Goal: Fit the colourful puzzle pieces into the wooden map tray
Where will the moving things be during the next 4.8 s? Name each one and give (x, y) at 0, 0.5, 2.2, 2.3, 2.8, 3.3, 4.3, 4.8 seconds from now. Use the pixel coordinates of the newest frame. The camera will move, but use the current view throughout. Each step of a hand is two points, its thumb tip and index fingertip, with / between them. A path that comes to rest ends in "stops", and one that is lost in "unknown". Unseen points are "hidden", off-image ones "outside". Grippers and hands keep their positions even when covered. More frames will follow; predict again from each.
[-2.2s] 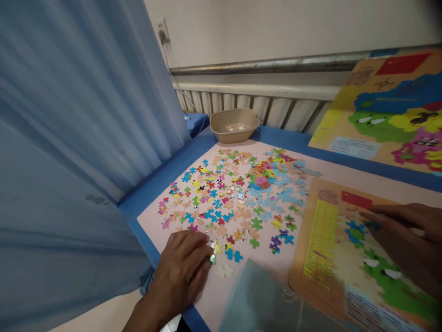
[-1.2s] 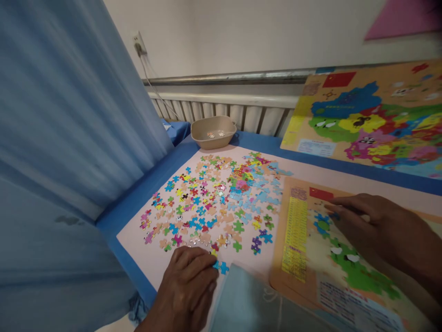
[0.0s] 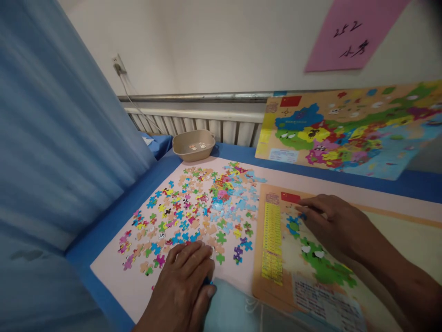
left hand: (209, 280)/(219, 264) (219, 272)/(224, 257) (219, 268)/(223, 260) (217, 269)/(226, 261) (175, 292)/(183, 275) (164, 292)/(171, 275) (156, 291)/(164, 282) (184, 305)/(188, 306)
right hand: (303, 205)/(298, 209) (302, 205)/(297, 208) (206, 293)/(214, 301) (206, 299)/(216, 308) outside/(201, 331) unknown

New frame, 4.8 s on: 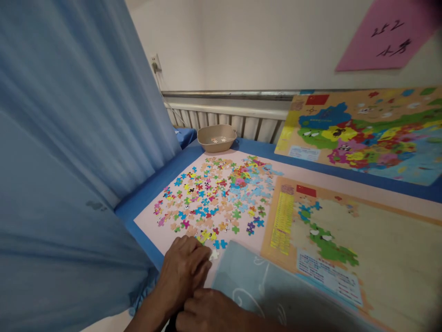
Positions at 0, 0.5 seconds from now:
left hand: (205, 255)/(209, 257) (198, 244)/(194, 263)

